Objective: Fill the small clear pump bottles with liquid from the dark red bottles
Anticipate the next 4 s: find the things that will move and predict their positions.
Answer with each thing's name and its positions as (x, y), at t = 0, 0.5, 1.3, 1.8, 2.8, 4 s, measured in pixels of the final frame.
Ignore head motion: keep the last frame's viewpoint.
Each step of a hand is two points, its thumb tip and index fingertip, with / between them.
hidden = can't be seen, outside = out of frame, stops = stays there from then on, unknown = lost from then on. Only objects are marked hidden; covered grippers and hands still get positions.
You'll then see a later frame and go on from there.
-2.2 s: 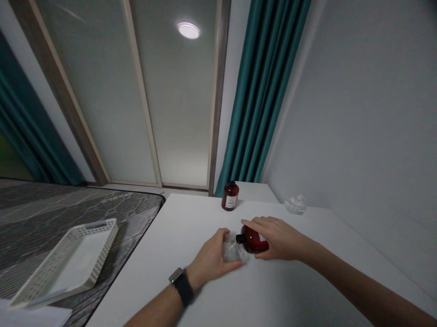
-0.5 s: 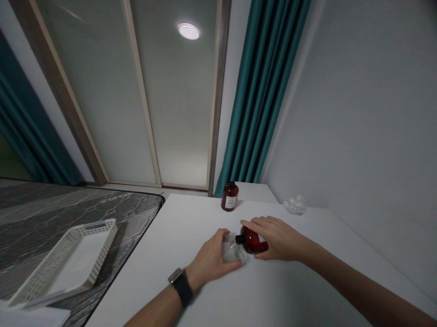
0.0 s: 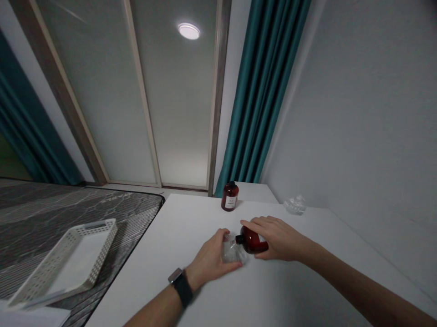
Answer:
left hand: (239, 266)/(232, 235) (240, 266)/(238, 238) stops

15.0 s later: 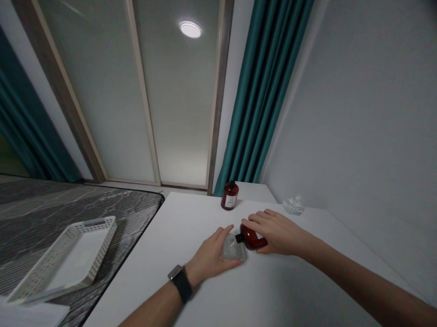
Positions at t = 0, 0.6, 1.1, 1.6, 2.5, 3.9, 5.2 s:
dark red bottle: (253, 236) (252, 236) (252, 236) (252, 236) (250, 237) (253, 238) (240, 210)
left hand: (239, 264)/(235, 227) (238, 264)/(235, 227) (239, 264)/(235, 227) (239, 264)/(235, 227) (237, 264)/(234, 232) (231, 262)/(227, 236) (231, 262)/(228, 236)
right hand: (257, 248)/(243, 227) (257, 248)/(244, 227) (258, 248)/(244, 227) (257, 248)/(244, 227) (254, 250)/(241, 227) (248, 241)/(254, 219) (239, 211)/(246, 196)

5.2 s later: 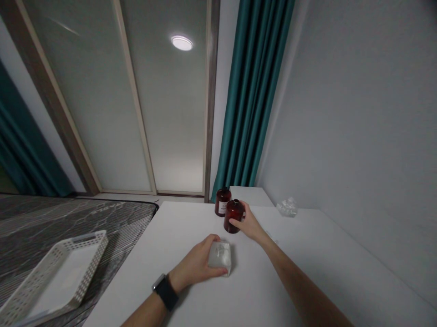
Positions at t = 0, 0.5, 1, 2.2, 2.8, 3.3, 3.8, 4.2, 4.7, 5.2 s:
white pump head with tube: (273, 240) (273, 240) (273, 240) hidden (267, 231) (271, 225) (246, 240) (232, 242) (238, 234) (232, 223)
left hand: (225, 273)/(221, 244) (224, 276)/(221, 240) (214, 268)/(217, 242) (218, 266)/(220, 239) (217, 264)/(220, 238) (218, 264)/(220, 238) (219, 265)/(220, 235) (213, 241)/(217, 237) (215, 237)/(216, 240) (218, 241)/(221, 236)
right hand: (232, 217)/(239, 202) (229, 248)/(224, 240) (226, 263)/(221, 239) (252, 231)/(249, 226) (264, 235)/(263, 227) (263, 221)/(267, 220) (240, 240)/(239, 235) (234, 247)/(232, 242) (238, 238)/(244, 221) (232, 224)/(231, 215)

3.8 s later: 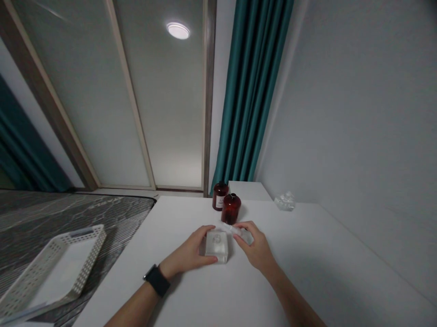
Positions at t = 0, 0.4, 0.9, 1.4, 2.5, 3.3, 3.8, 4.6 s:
white pump head with tube: (240, 233) (226, 236) (231, 228) (226, 217) (221, 228) (215, 236) stops
left hand: (215, 259)/(217, 229) (209, 235)/(212, 231) (210, 231)/(212, 234) (214, 235)/(216, 230) (218, 260)/(216, 234) (218, 258)/(217, 233) (218, 259)/(217, 233) (216, 241)/(213, 239)
right hand: (236, 234)/(235, 228) (230, 241)/(227, 235) (234, 231)/(240, 215) (228, 218)/(227, 209) (223, 233)/(222, 231) (218, 241)/(216, 238) (218, 241)/(218, 240) (220, 242)/(221, 239)

